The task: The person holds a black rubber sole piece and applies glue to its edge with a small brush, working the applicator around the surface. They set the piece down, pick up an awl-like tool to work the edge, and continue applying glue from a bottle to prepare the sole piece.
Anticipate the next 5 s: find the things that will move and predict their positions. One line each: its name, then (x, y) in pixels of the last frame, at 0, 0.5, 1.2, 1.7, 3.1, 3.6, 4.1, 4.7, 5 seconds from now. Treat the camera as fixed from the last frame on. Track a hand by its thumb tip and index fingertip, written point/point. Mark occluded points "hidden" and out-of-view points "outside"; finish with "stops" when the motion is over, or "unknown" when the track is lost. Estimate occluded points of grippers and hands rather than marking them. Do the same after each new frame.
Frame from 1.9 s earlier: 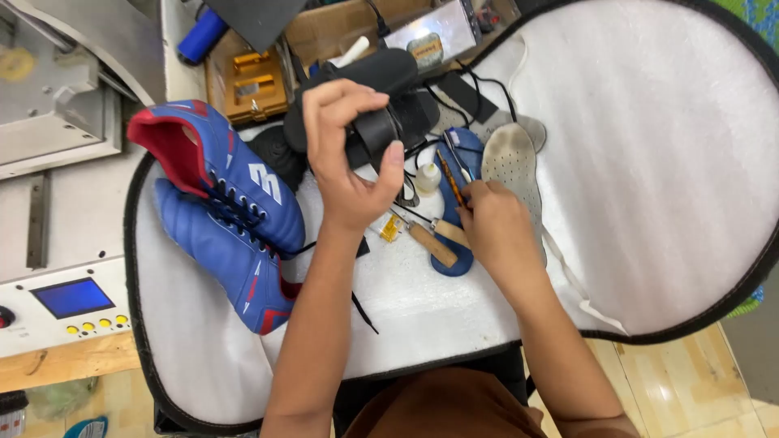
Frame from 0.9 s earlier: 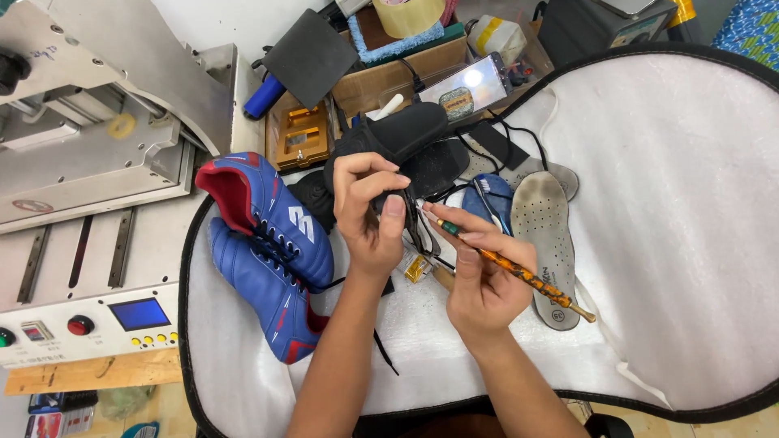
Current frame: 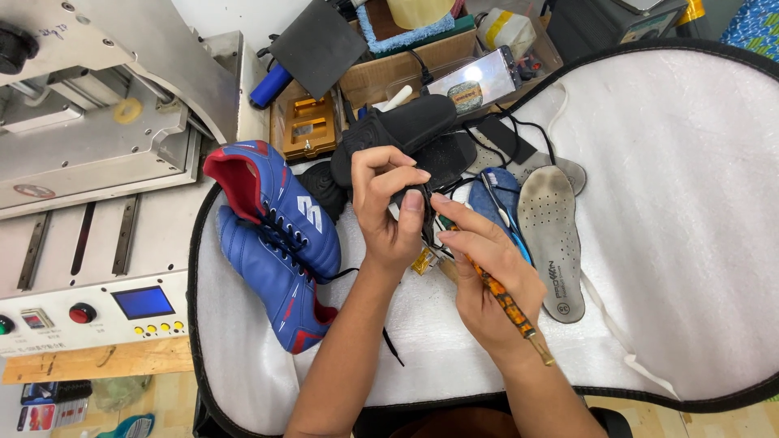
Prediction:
black heeled shoe sole: (411, 202) (409, 193) (435, 183) (454, 183) (439, 226) (439, 256) (422, 352) outside outside
orange patterned craft knife: (497, 290) (484, 284) (514, 267) (526, 260) (500, 319) (507, 363) outside outside outside
left hand: (415, 190)/(426, 177) (416, 186)/(409, 167) (449, 182)/(424, 157) (467, 179)/(460, 149) (447, 252)/(428, 209) (443, 280)/(419, 229) (431, 359)/(407, 340) outside outside
right hand: (456, 241)/(441, 243) (446, 232)/(437, 228) (470, 215)/(467, 213) (481, 209)/(480, 202) (454, 268)/(460, 263) (459, 312)/(465, 306) outside outside outside

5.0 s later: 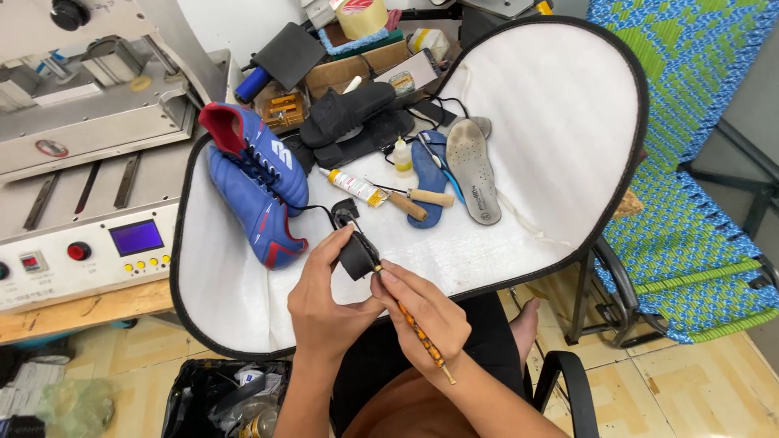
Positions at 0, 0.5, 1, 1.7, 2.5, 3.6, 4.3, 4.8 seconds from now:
black heeled shoe sole: (355, 247) (343, 254) (331, 258) (333, 258) (332, 260) (348, 260) stops
orange patterned craft knife: (414, 324) (398, 326) (397, 337) (404, 330) (399, 337) (402, 342) (400, 340) (413, 338)
left hand: (369, 268)/(348, 234) (364, 269)/(329, 240) (344, 276)/(314, 247) (343, 283)/(314, 248) (342, 279)/(319, 247) (366, 277)/(334, 250) (368, 273)/(334, 249) (370, 284)/(341, 253)
right hand: (383, 294)/(387, 275) (366, 297)/(371, 283) (364, 315)/(361, 295) (374, 315)/(366, 293) (367, 315)/(359, 294) (364, 303)/(365, 289) (364, 302)/(365, 286) (382, 317)/(372, 308)

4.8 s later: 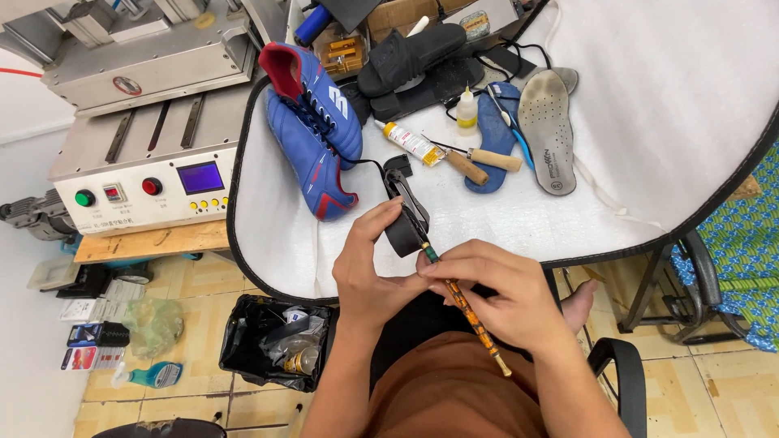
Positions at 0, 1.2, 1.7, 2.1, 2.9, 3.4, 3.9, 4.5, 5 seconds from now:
black heeled shoe sole: (407, 221) (416, 221) (417, 216) (417, 212) (427, 215) (424, 219) (422, 223) (438, 227) (411, 212)
orange patterned craft knife: (466, 309) (450, 249) (450, 241) (449, 235) (483, 256) (462, 249) (455, 251) hidden hidden
left hand: (422, 246)/(395, 209) (438, 240)/(401, 212) (435, 237)/(402, 205) (434, 230)/(402, 199) (445, 232)/(417, 204) (444, 237)/(412, 205) (440, 238)/(410, 212) (458, 243)/(426, 214) (435, 225)/(398, 199)
right hand: (433, 282)/(425, 272) (457, 258)/(447, 224) (462, 252)/(444, 221) (462, 243)/(446, 215) (491, 266)/(467, 228) (471, 261)/(451, 219) (467, 269)/(447, 220) (481, 266)/(463, 220) (476, 256)/(443, 194)

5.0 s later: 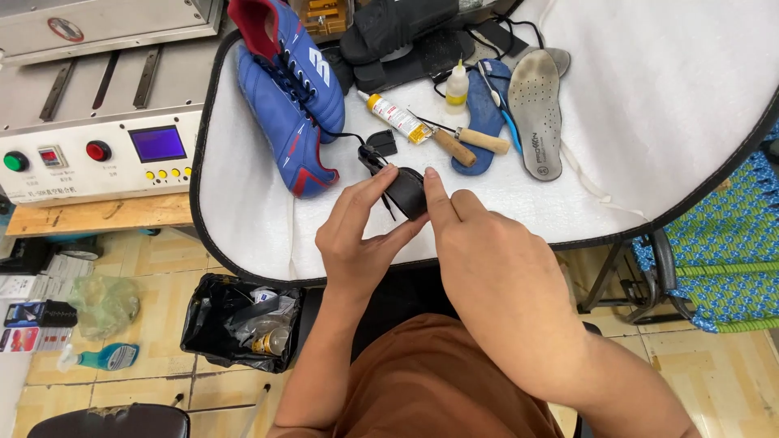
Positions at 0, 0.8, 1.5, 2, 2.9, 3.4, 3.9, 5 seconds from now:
black heeled shoe sole: (403, 189) (383, 194) (378, 168) (363, 185) (358, 175) (360, 175) (363, 168) (367, 161)
orange patterned craft knife: hidden hidden hidden hidden (392, 202) (427, 190) (426, 188) (410, 185)
left hand: (426, 204)/(390, 173) (406, 211)/(371, 179) (401, 186)/(364, 151) (387, 203)/(352, 161) (386, 190)/(345, 154) (381, 196)/(343, 155) (384, 195)/(356, 141) (383, 186)/(358, 135)
right hand: (470, 239)/(438, 171) (456, 244)/(417, 176) (460, 173)/(442, 188) (429, 222)/(392, 164) (398, 213)/(377, 170) (392, 191)/(384, 155) (395, 189)/(379, 147) (396, 181)/(374, 134)

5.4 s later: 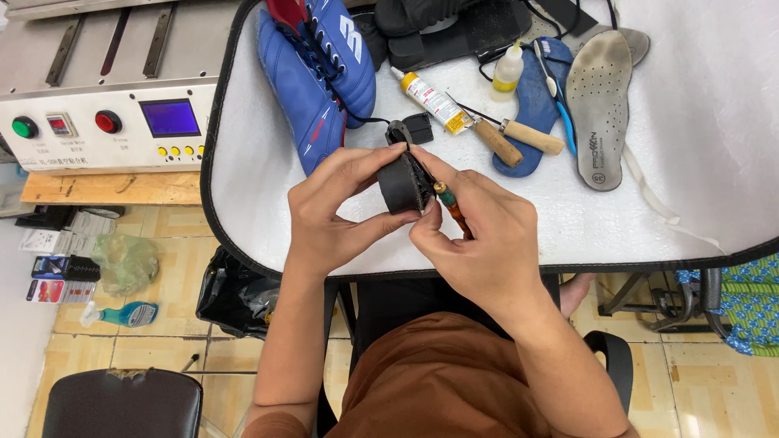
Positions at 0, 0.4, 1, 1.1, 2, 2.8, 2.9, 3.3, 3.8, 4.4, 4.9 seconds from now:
black heeled shoe sole: (404, 180) (402, 176) (427, 153) (431, 147) (400, 86) (418, 109) (424, 110) (438, 117) (449, 130) stops
orange patterned craft knife: (456, 213) (454, 211) (507, 192) (499, 198) (437, 152) (459, 164) (463, 167) (480, 174) (487, 193) (497, 197) (494, 194)
left hand: (419, 211)/(395, 150) (418, 206)/(392, 149) (402, 158)/(445, 116) (404, 149)/(450, 108) (394, 29)/(378, 89) (403, 54)/(441, 104) (406, 54)/(445, 104) (432, 64)/(463, 107) (444, 76)/(466, 109) (452, 80)/(470, 104) (441, 71)/(463, 101)
right hand: (438, 205)/(418, 150) (435, 202)/(417, 147) (448, 166)/(463, 156) (450, 160)/(460, 153) (415, 92)/(417, 85) (427, 113)/(437, 119) (434, 115)/(441, 119) (450, 118)/(461, 129) (466, 135)/(469, 146) (483, 132)/(478, 155) (471, 144)/(475, 154)

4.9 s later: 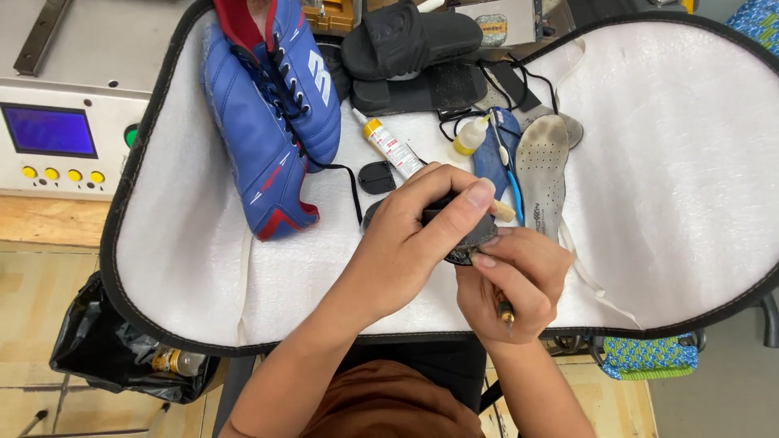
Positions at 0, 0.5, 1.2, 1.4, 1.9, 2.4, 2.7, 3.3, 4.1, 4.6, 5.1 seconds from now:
black heeled shoe sole: (466, 237) (468, 244) (481, 233) (480, 229) (442, 221) (463, 216) (440, 205) (461, 214) (455, 250) (471, 252) (469, 246)
orange patterned craft knife: (504, 309) (508, 327) (521, 310) (508, 307) (574, 312) (499, 264) (517, 262) (547, 188) (577, 217) (611, 248) (611, 248)
small squeeze bottle of yellow glue: (471, 135) (471, 135) (471, 135) (471, 135) (471, 135) (471, 135) (471, 135) (471, 135) (526, 243) (502, 306) (496, 294)
left hand: (480, 189)/(488, 213) (487, 195)/(505, 216) (512, 196)/(500, 231) (504, 190)/(507, 222) (483, 164)/(482, 224) (478, 228)/(457, 169) (470, 221)/(457, 186) (487, 219)/(423, 223) (488, 259)/(436, 288) (493, 259)/(456, 284) (489, 257)/(453, 279)
right hand: (473, 243)/(486, 263) (486, 257)/(486, 277) (469, 241)/(483, 249) (468, 237)/(480, 249) (491, 254)/(558, 237) (428, 225)/(493, 177) (437, 228)/(490, 172) (529, 178)/(544, 145) (571, 272)/(576, 235) (532, 355)/(550, 303) (526, 339)/(540, 289)

